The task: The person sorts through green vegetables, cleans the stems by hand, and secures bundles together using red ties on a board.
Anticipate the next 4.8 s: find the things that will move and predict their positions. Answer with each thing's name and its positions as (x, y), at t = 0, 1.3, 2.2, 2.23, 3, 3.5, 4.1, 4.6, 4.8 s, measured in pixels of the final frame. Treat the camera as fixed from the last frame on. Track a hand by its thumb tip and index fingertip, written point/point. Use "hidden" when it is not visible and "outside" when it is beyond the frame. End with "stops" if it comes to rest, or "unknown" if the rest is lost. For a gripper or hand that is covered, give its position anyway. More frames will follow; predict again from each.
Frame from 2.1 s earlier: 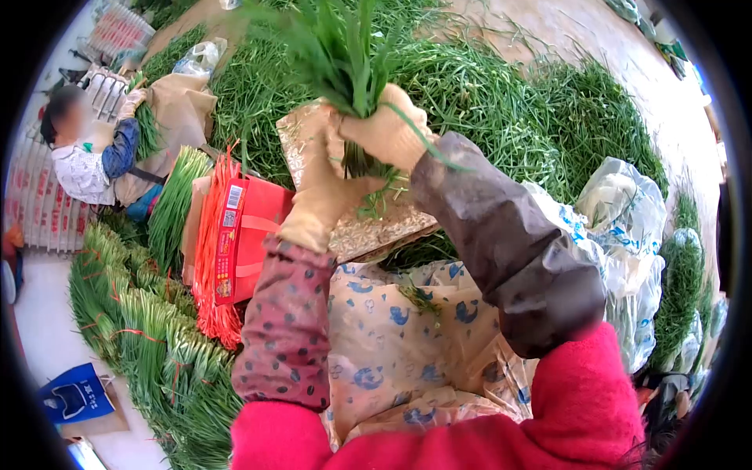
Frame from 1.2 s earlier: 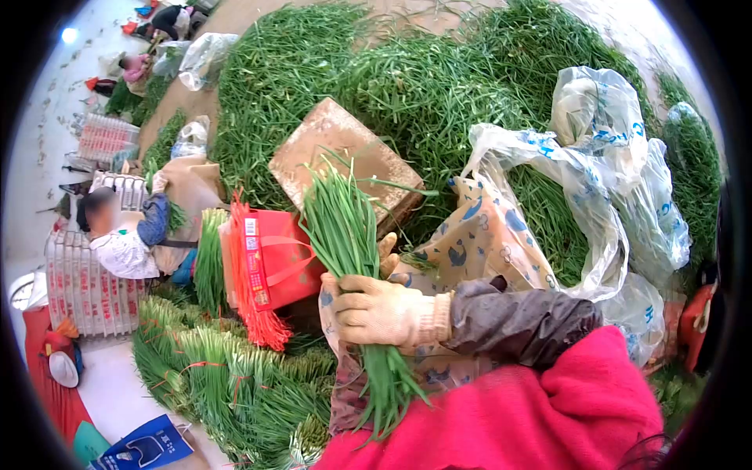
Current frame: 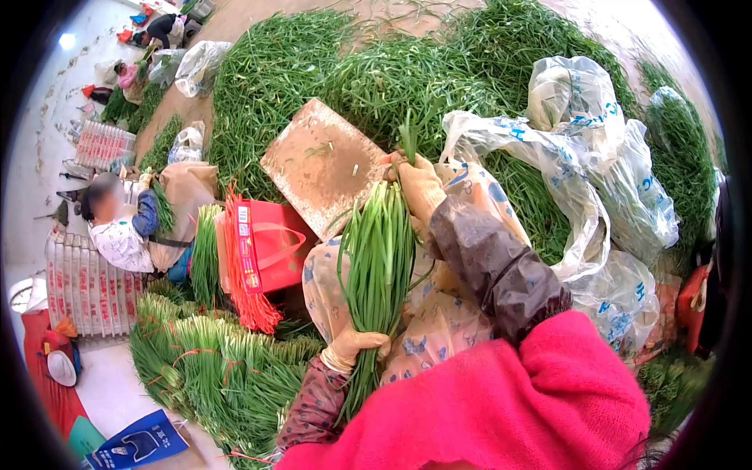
bunch of green chives: (378, 276) (372, 319) (353, 302) (352, 302) (351, 316) (352, 324) (347, 316) stops
left hand: (387, 338)/(396, 314) (371, 374)/(370, 342) (320, 340)/(339, 304) (320, 340)/(339, 303) (320, 352)/(344, 315) (321, 346)/(347, 315) (317, 354)/(335, 316) (324, 351)/(336, 310) (325, 353)/(334, 309)
right hand: (395, 153)/(383, 159) (377, 215)/(376, 207) (374, 240)/(393, 229) (376, 251)/(395, 237) (408, 175)/(418, 170) (360, 286)/(376, 275) (385, 227)/(379, 214) (379, 291)/(374, 282) (377, 259)/(372, 255)

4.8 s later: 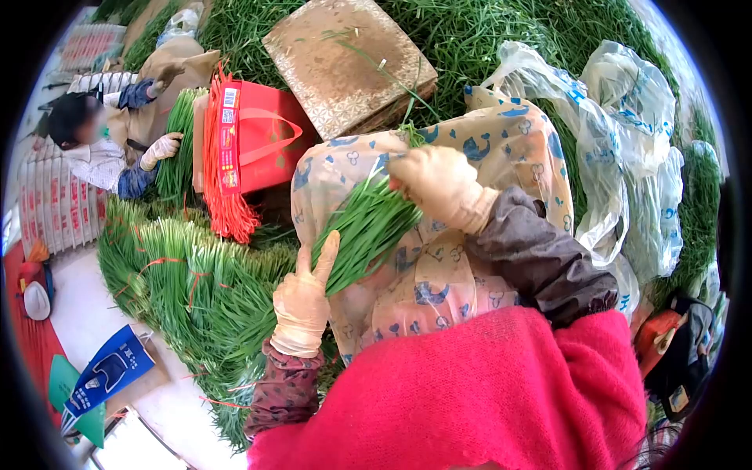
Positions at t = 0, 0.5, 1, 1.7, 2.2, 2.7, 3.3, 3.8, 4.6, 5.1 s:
bunch of green chives: (353, 241) (347, 223) (346, 229) (351, 223) (338, 208) (357, 223) (338, 203) (394, 221) outside (322, 169)
left hand: (312, 286)/(334, 235) (333, 286)/(315, 243) (346, 301)/(357, 286) (342, 298)/(361, 285) (337, 297)/(362, 268) (347, 310)/(365, 276) (341, 295)/(358, 268) (397, 303)/(400, 258) (304, 263)/(292, 198) (243, 278)/(184, 50)
right hand: (403, 183)/(399, 176) (426, 116)/(422, 75) (385, 161)/(367, 106) (456, 51)/(449, 49) (432, 93)/(407, 102) (437, 141)/(410, 139) (467, 114)/(447, 78) (431, 136)/(388, 112) unknown

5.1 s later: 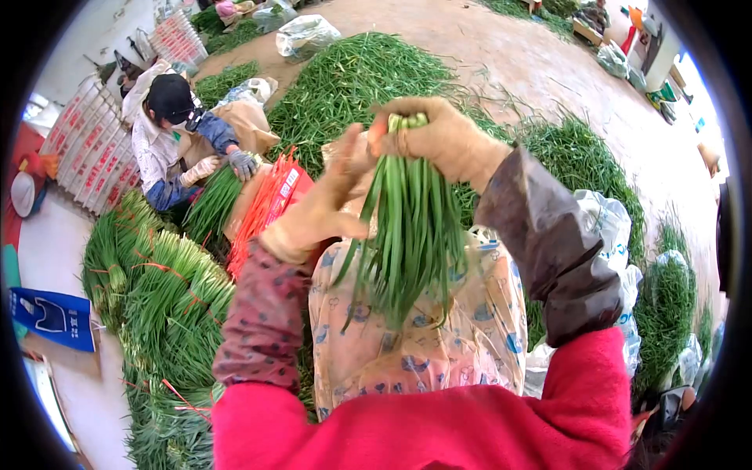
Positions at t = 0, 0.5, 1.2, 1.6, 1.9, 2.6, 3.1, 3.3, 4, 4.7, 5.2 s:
bunch of green chives: (409, 211) (396, 267) (386, 279) (389, 274) (392, 272) (361, 225) (396, 196) (462, 160) (438, 207) (512, 187) (505, 189)
red tie strip: hidden hidden hidden hidden hidden hidden hidden hidden hidden (251, 164) (380, 211)
left hand: (367, 235)/(353, 132) (380, 234)/(401, 209) (365, 237)/(375, 216) (376, 236)/(383, 212) (377, 239)/(384, 217) (348, 192)/(333, 170) (343, 212)/(331, 193) (253, 230)/(249, 224) (228, 246)/(228, 247) (227, 167)/(232, 162) (357, 172)/(365, 169)
right hand: (375, 140)/(373, 124) (346, 189)/(353, 164) (403, 271)/(408, 249) (396, 236)/(386, 246) (401, 209)/(393, 227) (387, 189)/(403, 148) (405, 219)/(397, 169) (466, 186)/(460, 138) (442, 212)/(433, 188) (517, 200)/(517, 173) (507, 199)/(511, 172)

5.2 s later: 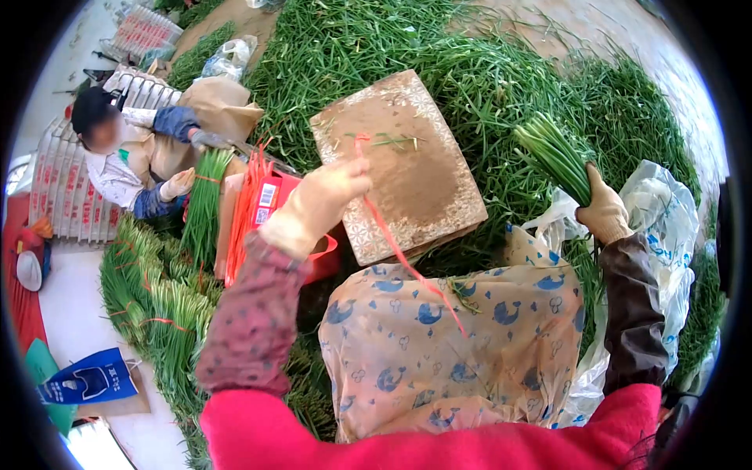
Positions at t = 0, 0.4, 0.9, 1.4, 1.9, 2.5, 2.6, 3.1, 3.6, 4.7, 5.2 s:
bunch of green chives: (572, 174) (545, 164) (423, 160) (443, 147) (425, 151) stops
red tie strip: (397, 249) (408, 201) (412, 209) stops
clear plastic bag with blue print: (570, 253) (570, 253) (570, 253) (570, 253) (570, 253) (585, 263) (583, 263) (580, 254) (572, 268) (568, 256) (568, 260)
left hand: (351, 193)/(364, 186) (385, 159)/(388, 141) (417, 248)/(432, 239) (393, 200)/(391, 152) (442, 202)/(460, 149) (565, 270)/(565, 254) (561, 262)/(558, 241) (566, 227)/(569, 207) (561, 264)/(569, 248) (577, 217)/(578, 210) (575, 226)/(579, 217)
right hand: (583, 209)/(589, 163) (558, 188)/(550, 135) (433, 155)/(405, 141) (444, 180)/(428, 158) (577, 300)/(571, 298) (601, 231)/(604, 223) (601, 232)/(605, 223) (573, 257)/(588, 244) (576, 270)/(591, 255) (579, 272)/(592, 255) (578, 275)/(589, 261)

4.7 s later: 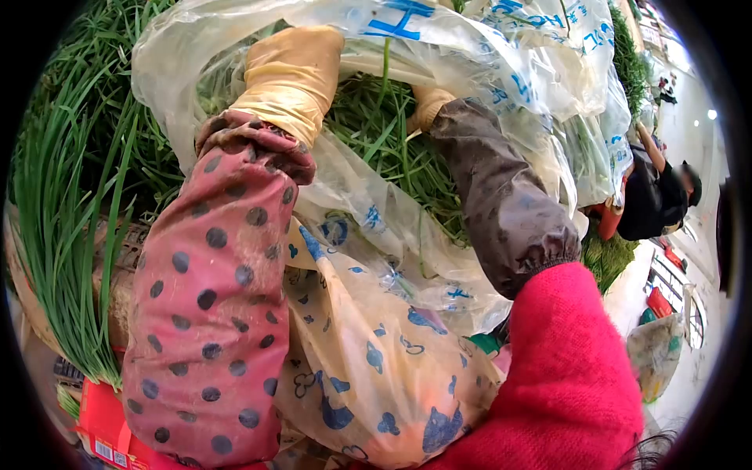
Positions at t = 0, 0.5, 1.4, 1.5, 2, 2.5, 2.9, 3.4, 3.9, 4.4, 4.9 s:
clear plastic bag with blue print: (364, 123) (370, 129) (379, 147) stops
bunch of green chives: hidden hidden (385, 169) (388, 174) (373, 166) (376, 181) (400, 185) (533, 203) (664, 299) hidden outside
left hand: (320, 62)/(316, 45) (322, 90)/(322, 60) (351, 172)/(343, 160) (356, 171)/(348, 158) (361, 165)/(350, 149) (356, 184)/(349, 152) (383, 219)/(379, 185) (230, 285)/(213, 243) outside unknown
right hand: (407, 118)/(414, 76) (409, 127)/(414, 88) (429, 203)/(441, 176) (425, 148)/(436, 132) (366, 96)/(386, 72) (385, 157)/(381, 131) (364, 211)/(356, 153) (521, 177)/(536, 134) (708, 268)/(720, 235) unknown

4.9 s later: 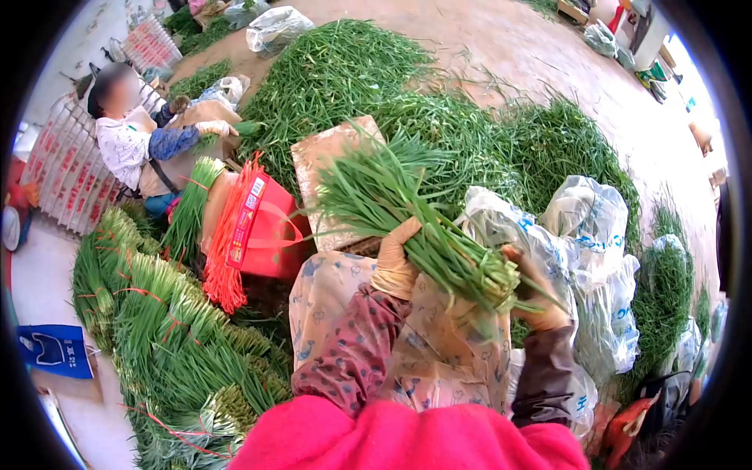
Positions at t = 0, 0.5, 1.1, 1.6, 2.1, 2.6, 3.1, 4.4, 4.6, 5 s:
bunch of green chives: (417, 223) (406, 131) (368, 163) (387, 146) (377, 265) (387, 309) (388, 300) (359, 363) (362, 339) (361, 338)
left hand: (414, 220)/(426, 211) (431, 170)/(430, 149) (367, 190)/(368, 180) (381, 205)/(354, 168) (334, 272)/(386, 269) (362, 294)/(403, 291) (374, 371)/(389, 343) (342, 408)/(345, 398) (340, 402)/(344, 385) (343, 398)/(349, 367)
right hand: (517, 276)/(519, 246) (411, 159)/(419, 101) (372, 175)/(365, 136) (371, 146)/(372, 134) (372, 267)/(356, 243) (403, 396)/(385, 381) (475, 290)/(406, 272) (380, 300)/(375, 282) (421, 243)/(416, 244) (446, 217)/(443, 218)

